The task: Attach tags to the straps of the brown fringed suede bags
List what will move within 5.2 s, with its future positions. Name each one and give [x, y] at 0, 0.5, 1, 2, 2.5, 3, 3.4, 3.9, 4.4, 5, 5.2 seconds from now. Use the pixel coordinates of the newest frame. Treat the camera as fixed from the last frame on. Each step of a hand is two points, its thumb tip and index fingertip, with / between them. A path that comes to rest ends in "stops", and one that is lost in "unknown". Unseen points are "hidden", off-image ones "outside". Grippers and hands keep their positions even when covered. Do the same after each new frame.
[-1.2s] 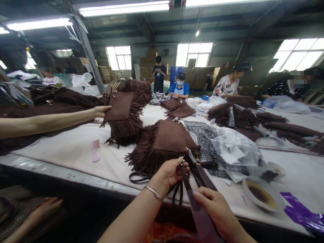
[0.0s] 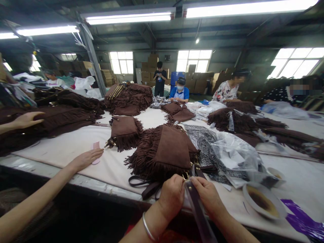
clear plastic strap sleeve: [198, 213] [192, 207] [190, 205] [185, 206] [184, 206] [184, 215] [181, 213] [182, 198] [183, 200] [178, 200] [178, 201]
left hand: [184, 183]/[187, 188] [180, 175]/[182, 176] [179, 173]/[180, 176] [184, 190]/[193, 201] [191, 201]/[190, 213] [190, 184]/[193, 195] [188, 189]/[188, 198] [185, 190]/[188, 199] [184, 196]/[185, 210] [183, 192]/[183, 203] [183, 194]/[183, 204]
right hand: [192, 179]/[188, 184] [185, 174]/[182, 170] [185, 174]/[183, 177] [191, 163]/[190, 171] [190, 173]/[186, 184] [186, 176]/[183, 182] [185, 171]/[187, 173] [185, 178]/[182, 185] [182, 172]/[191, 177] [187, 183]/[191, 190] [190, 198]/[182, 194]

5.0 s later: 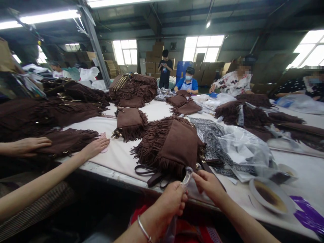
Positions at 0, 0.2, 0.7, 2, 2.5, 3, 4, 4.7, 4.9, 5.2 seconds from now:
clear plastic strap sleeve: [182, 189] [183, 189] [182, 190] hidden hidden [188, 181] [183, 185] [182, 187] stops
small piece of clear tape: hidden hidden hidden hidden [282, 164] [243, 173] [182, 187] hidden hidden hidden
left hand: [187, 182]/[187, 191] [188, 183]/[187, 192] [184, 188]/[186, 197] unknown
right hand: [192, 174]/[195, 180] [194, 188]/[186, 183] [185, 185]/[185, 191] unknown

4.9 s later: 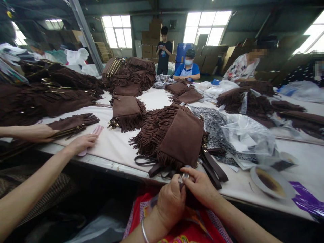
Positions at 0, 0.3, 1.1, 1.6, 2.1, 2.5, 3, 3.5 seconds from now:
clear plastic strap sleeve: [183, 179] [184, 178] [184, 193] [188, 183] [181, 184] [180, 186] [180, 187] [180, 189]
left hand: [182, 186]/[179, 177] [180, 185]/[183, 184] [188, 190]/[189, 192] [186, 191]/[189, 198] [182, 197]/[185, 196] [185, 199]/[185, 199] [180, 198]/[184, 202] [183, 193]/[182, 207]
right hand: [183, 179]/[179, 171] [185, 180]/[181, 170] [189, 186]/[190, 182] [196, 185]/[196, 191] [187, 188]/[186, 190] [182, 182]/[181, 189] [177, 188]/[179, 191] [183, 192]/[182, 198]

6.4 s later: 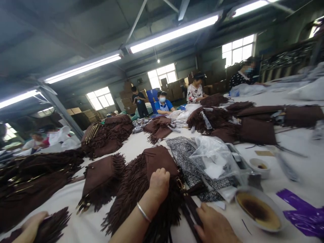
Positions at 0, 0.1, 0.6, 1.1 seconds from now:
brown fringed suede bag with strap: [159, 165] [159, 166] [151, 173] [150, 176]
left hand: [166, 178]/[168, 180] [166, 180]/[169, 182] [167, 184]/[173, 189] [170, 218]/[176, 225]
right hand: [203, 222]/[199, 217] [205, 220]/[200, 217] outside unknown

